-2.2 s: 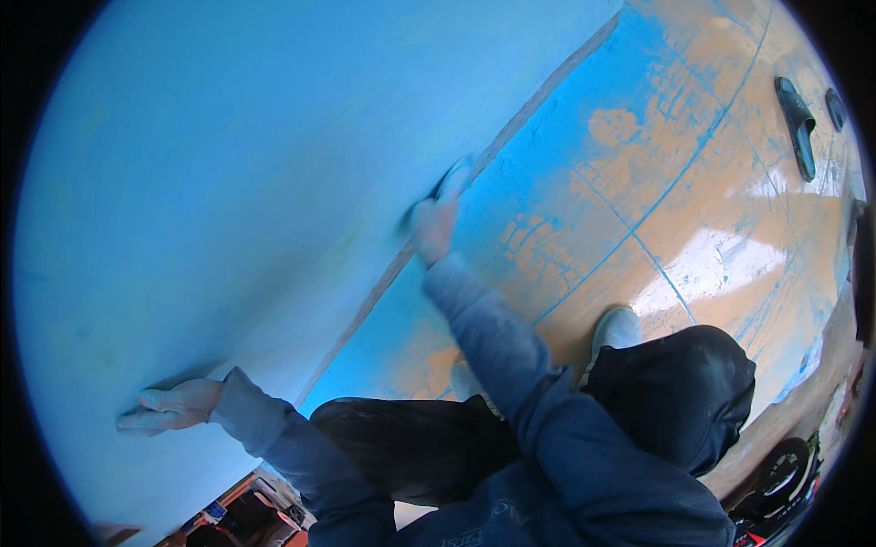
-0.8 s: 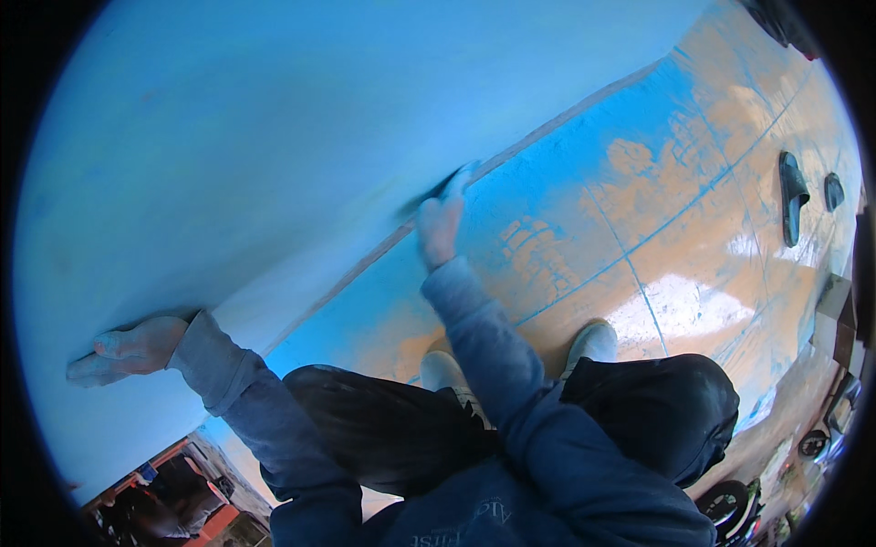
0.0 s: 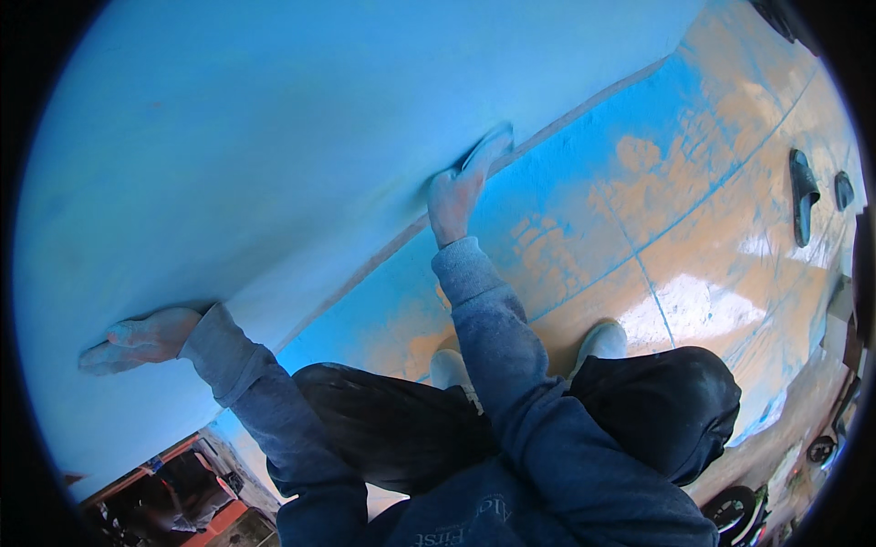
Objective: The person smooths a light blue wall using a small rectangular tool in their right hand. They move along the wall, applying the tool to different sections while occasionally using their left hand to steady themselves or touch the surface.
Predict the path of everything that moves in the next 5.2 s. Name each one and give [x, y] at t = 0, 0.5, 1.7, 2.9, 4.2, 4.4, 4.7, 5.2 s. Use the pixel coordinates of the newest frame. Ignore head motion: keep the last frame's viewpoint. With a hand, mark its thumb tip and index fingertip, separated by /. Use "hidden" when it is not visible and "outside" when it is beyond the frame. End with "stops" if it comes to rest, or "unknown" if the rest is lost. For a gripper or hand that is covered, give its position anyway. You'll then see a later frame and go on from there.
small rectangular sandpaper sheet: [490, 146] [474, 157] [406, 138] [490, 96] [436, 141] [463, 117] [428, 162] [415, 170]
left hand: [106, 341]/[84, 364] [119, 315]/[90, 349] [116, 323]/[93, 345] [110, 335]/[83, 346] [116, 345]/[93, 354] [120, 347]/[95, 352] [118, 358]/[100, 357] [128, 369]/[101, 359]
right hand: [429, 188]/[442, 174] [438, 180]/[484, 143] [414, 193]/[445, 147] [439, 146]/[493, 82] [405, 181]/[457, 124] [420, 171]/[468, 130] [391, 190]/[431, 149] [387, 192]/[424, 149]

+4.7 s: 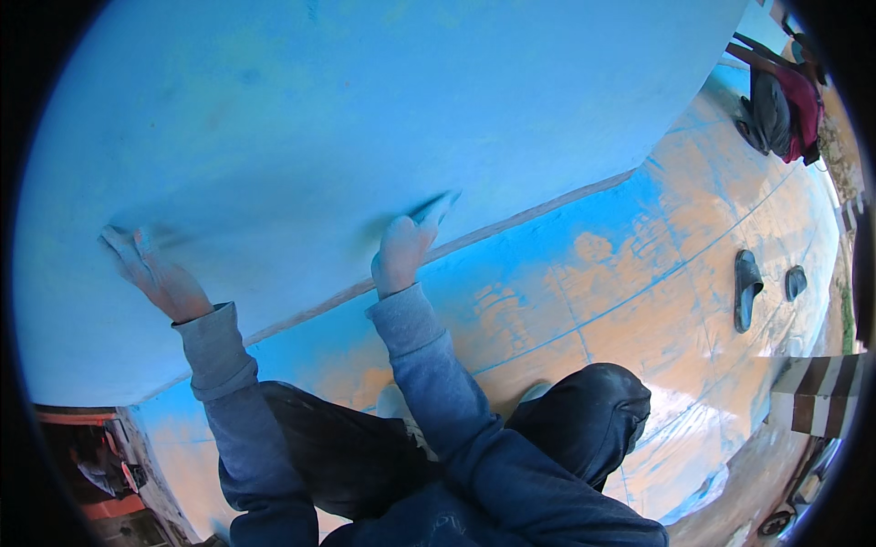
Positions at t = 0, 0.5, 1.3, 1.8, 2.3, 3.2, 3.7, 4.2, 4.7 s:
small rectangular sandpaper sheet: [435, 209] [422, 214] [373, 277] [359, 280] [340, 283] [333, 298] [359, 287] [343, 267] [340, 288]
left hand: [136, 233]/[108, 228] [124, 260]/[106, 232] unknown
right hand: [404, 220]/[439, 202] [397, 223]/[432, 202] [376, 260]/[374, 255] [356, 278]/[361, 274] [342, 284]/[349, 280] [342, 291]/[348, 282] [346, 284]/[356, 286] [160, 120]/[130, 64] [233, 153]/[258, 85]

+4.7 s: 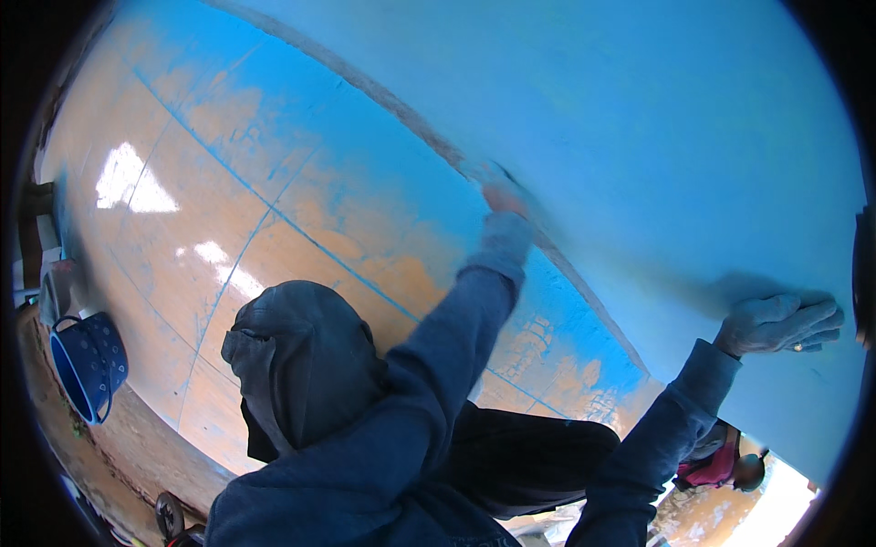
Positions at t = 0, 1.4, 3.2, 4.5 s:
small rectangular sandpaper sheet: [495, 178] [487, 175] [511, 137] [483, 119]
left hand: [503, 171]/[488, 165] [487, 171]/[489, 164] [535, 139]/[497, 123] [510, 128]/[473, 111]
right hand: [793, 297]/[808, 295] [795, 296]/[806, 299] [793, 298]/[828, 297] [790, 294]/[824, 296]

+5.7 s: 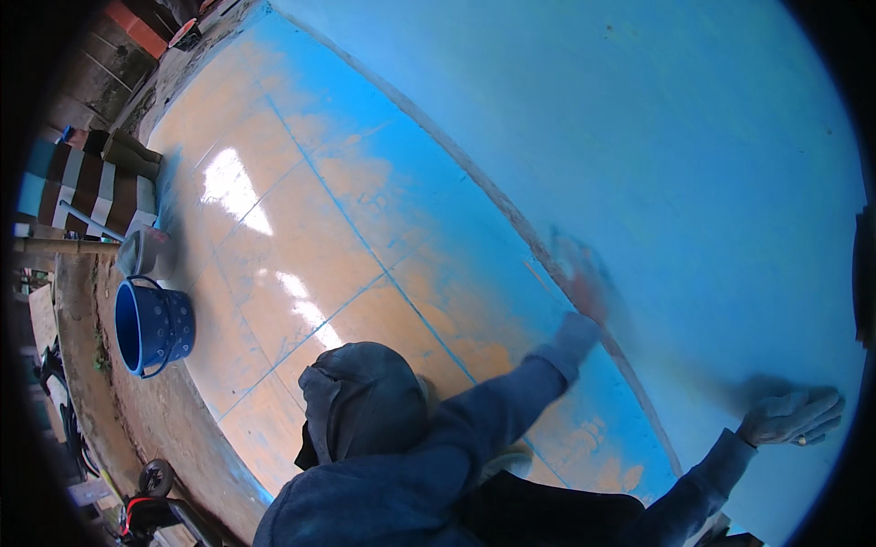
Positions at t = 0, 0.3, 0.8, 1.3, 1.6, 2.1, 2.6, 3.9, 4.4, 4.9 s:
small rectangular sandpaper sheet: [569, 254] [543, 191] [523, 202] [539, 232] [516, 175] [506, 172] [492, 185] [478, 123] [484, 135] [502, 157]
left hand: [592, 243]/[576, 227] [569, 207]/[549, 192] [543, 206]/[530, 198] [542, 220]/[536, 215] [543, 178]/[513, 164] [532, 183]/[517, 174] [510, 191]/[501, 187] [507, 139]/[489, 127] [502, 134]/[482, 123] [519, 156]/[496, 147]

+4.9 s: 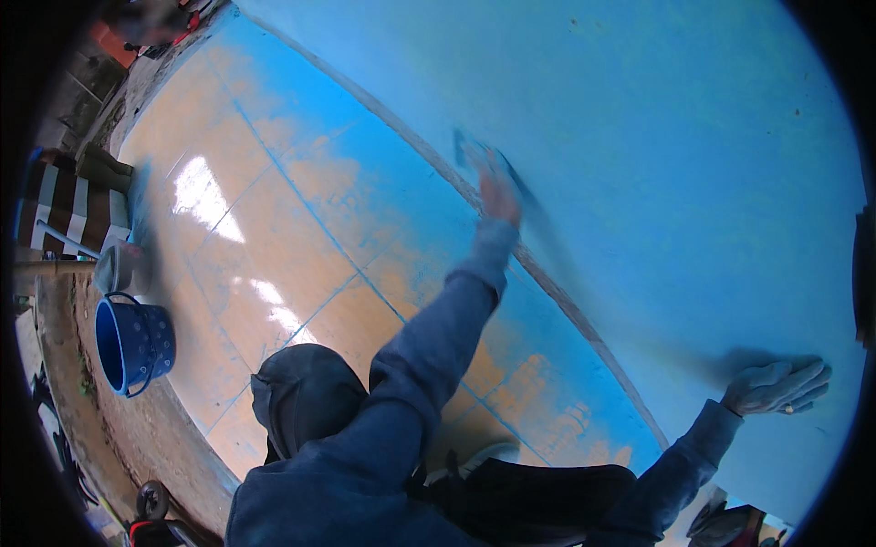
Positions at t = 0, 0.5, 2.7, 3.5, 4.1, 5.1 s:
small rectangular sandpaper sheet: [471, 152] [506, 174] [496, 167] [599, 242] [556, 218] [625, 256]
left hand: [488, 151]/[465, 143] [525, 176]/[497, 159] [552, 204]/[533, 191] [629, 248]/[592, 238] [601, 229]/[568, 216] [661, 258]/[624, 240]

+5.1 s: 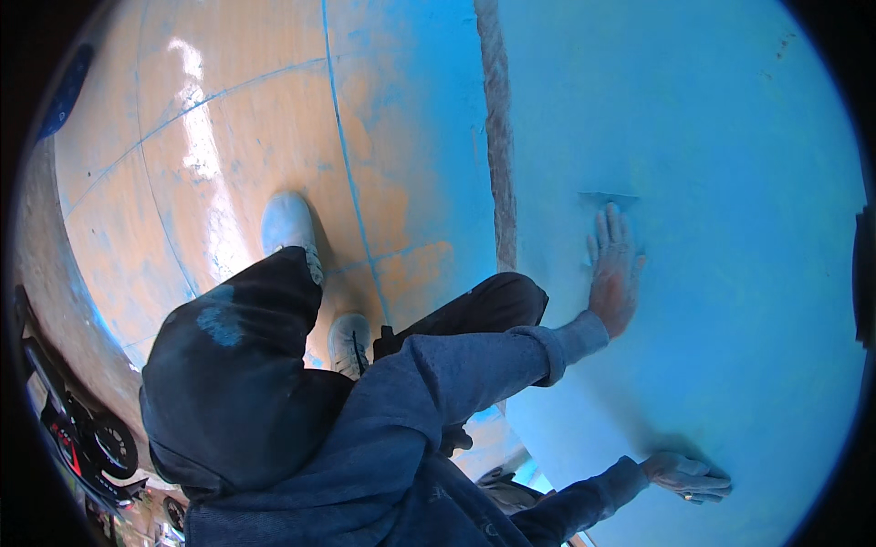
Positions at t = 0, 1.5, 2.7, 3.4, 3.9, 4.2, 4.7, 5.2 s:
small rectangular sandpaper sheet: [609, 213] [561, 117] [538, 203] [516, 170] [516, 175] [560, 110] [611, 84] [571, 13]
left hand: [638, 241]/[618, 200] [581, 146]/[558, 126] [560, 197]/[543, 178] [548, 186]/[531, 169] [539, 185]/[522, 171] [567, 157]/[554, 140] [638, 139]/[619, 93] [609, 74]/[589, 37]

